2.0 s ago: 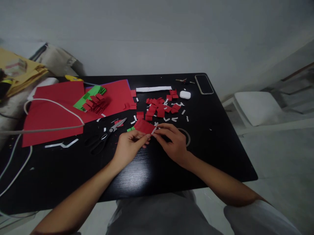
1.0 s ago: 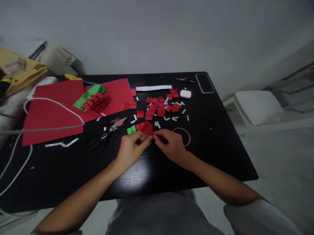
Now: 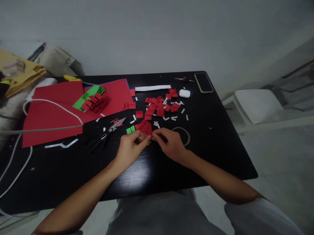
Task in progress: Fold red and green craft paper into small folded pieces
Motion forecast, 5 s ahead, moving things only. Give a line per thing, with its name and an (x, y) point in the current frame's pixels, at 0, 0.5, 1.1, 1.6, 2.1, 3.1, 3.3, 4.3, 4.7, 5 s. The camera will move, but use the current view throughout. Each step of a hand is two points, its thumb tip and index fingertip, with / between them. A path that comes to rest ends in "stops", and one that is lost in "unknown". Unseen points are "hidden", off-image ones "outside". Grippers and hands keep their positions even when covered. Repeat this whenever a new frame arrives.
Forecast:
red and green folded paper piece: (144, 127) (143, 126) (145, 129) (150, 133) (152, 135) (137, 125) (136, 124) (148, 132) stops
red and green folded paper piece: (133, 129) (133, 129) (133, 129) (133, 129) (133, 129) (143, 139) (145, 140) (160, 131) stops
left hand: (150, 138)/(149, 141) (148, 134)/(146, 138) (143, 132)/(144, 135) (149, 140)/(147, 145) (151, 134)/(147, 142) (137, 125)/(134, 124) (135, 122)/(133, 122) (147, 131)/(144, 133) stops
right hand: (154, 135)/(151, 136) (164, 125)/(163, 126) (155, 133)/(153, 123) (154, 135)/(153, 129) (157, 134)/(152, 137) unknown

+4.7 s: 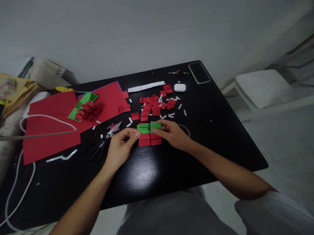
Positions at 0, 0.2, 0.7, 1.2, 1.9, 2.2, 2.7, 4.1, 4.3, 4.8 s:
red and green folded paper piece: (144, 134) (144, 135) (145, 136) (144, 136) (144, 136) (145, 137) (146, 138) (146, 147) (146, 143) (149, 139)
red and green folded paper piece: (156, 134) (156, 134) (156, 136) (156, 136) (156, 136) (158, 137) (159, 137) (156, 143) (158, 140) (160, 139)
left hand: (143, 133)/(141, 134) (142, 133)/(140, 135) (142, 134)/(141, 136) (142, 134)/(141, 136) (141, 135)/(140, 136) (141, 136)/(140, 137) (141, 137)/(141, 139) (148, 140)/(146, 139) (150, 141)/(147, 136) (155, 146)/(149, 136)
right hand: (151, 132)/(151, 128) (151, 132)/(150, 129) (149, 137)/(151, 131) (150, 135)/(151, 131) (148, 144)/(152, 132) (148, 141)/(152, 133) (150, 139)/(153, 134) (149, 147)/(150, 141) (149, 142)/(153, 137) (150, 139)/(154, 134)

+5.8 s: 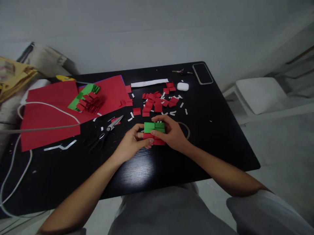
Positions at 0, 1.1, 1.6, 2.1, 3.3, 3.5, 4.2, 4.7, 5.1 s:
left hand: (156, 140)/(150, 130) (152, 133)/(150, 130) (150, 133)/(147, 135) (151, 134)/(150, 134) (148, 129)/(144, 129) (147, 129)/(141, 126) (149, 136)/(149, 129) stops
right hand: (151, 132)/(152, 120) (151, 133)/(153, 129) (152, 130)/(154, 129) (152, 134)/(152, 132) (155, 131)/(152, 124) (153, 132)/(153, 118) (154, 129)/(163, 121) (151, 131)/(151, 125) (152, 130)/(152, 125)

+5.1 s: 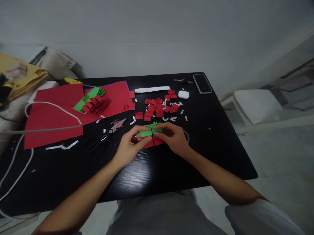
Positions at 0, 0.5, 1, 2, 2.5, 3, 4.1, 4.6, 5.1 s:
red and green folded paper piece: (147, 136) (146, 136) (146, 135) (148, 134) (151, 129) stops
red and green folded paper piece: (158, 134) (157, 135) (157, 135) (158, 134) (151, 140) (151, 140) (152, 139) stops
left hand: (152, 138)/(150, 131) (151, 136)/(150, 132) (152, 138)/(151, 130) (153, 140)/(145, 127) (150, 138)/(145, 131) (151, 138)/(147, 136) (148, 135)/(150, 130) (146, 134)/(150, 131) (145, 130)/(151, 131)
right hand: (153, 134)/(154, 129) (152, 136)/(153, 131) (152, 136)/(153, 130) (152, 136)/(158, 121) (153, 140)/(152, 133) (151, 137)/(153, 134) (155, 134)/(154, 129) stops

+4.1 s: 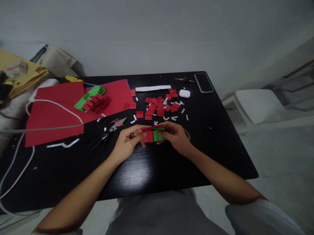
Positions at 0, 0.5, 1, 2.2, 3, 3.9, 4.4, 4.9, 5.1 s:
red and green folded paper piece: (153, 131) (152, 131) (152, 130) (152, 130) (151, 128) (146, 133) (147, 133) (143, 132) (143, 132)
red and green folded paper piece: (153, 138) (152, 137) (152, 136) (152, 134) (152, 138) (144, 143) (146, 142) (141, 142) (141, 142)
thin roll of white tape: (183, 136) (183, 136) (183, 136) (183, 136) (183, 136) (183, 136) (174, 141) (173, 145) (172, 148)
left hand: (149, 134)/(151, 129) (147, 133)/(150, 130) (146, 129)/(151, 130) (149, 132)/(147, 125) (153, 134)/(148, 132) (143, 143)/(145, 132) (152, 152)/(149, 132) (121, 141)/(123, 137) (101, 138)/(102, 145)
right hand: (156, 133)/(155, 128) (158, 133)/(153, 128) (158, 131)/(154, 127) (154, 132)/(155, 126) (153, 134)/(154, 129) (165, 145)/(163, 129) (169, 147)/(164, 128) (171, 145)/(166, 126) (169, 143)/(167, 127)

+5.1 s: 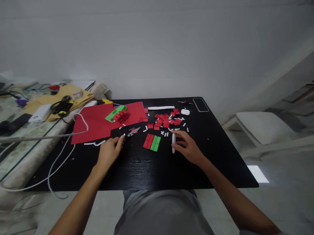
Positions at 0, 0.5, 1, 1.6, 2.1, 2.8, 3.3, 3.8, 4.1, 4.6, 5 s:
black-handled scissors: (127, 136) (127, 136) (129, 133) (138, 140) (143, 148) (143, 147) (145, 149) stops
thin roll of white tape: (174, 143) (171, 142) (173, 143) (172, 142) (170, 142) (168, 144) (170, 144) (171, 148) stops
left hand: (124, 137)/(122, 144) (122, 142)/(120, 142) (124, 143)/(121, 142) (138, 155)/(130, 148) (135, 155)/(135, 148) (136, 154)/(135, 148) (136, 155)/(137, 148) (137, 155)/(138, 148) (136, 156)/(138, 148) stops
right hand: (173, 144)/(171, 132) (172, 141)/(169, 134) (174, 139)/(170, 134) (169, 148)/(168, 133) (167, 153)/(167, 136) (166, 154)/(165, 134) (168, 155)/(165, 136) (168, 152)/(164, 137) (168, 162)/(163, 138) (168, 159)/(163, 141) (167, 159)/(162, 141)

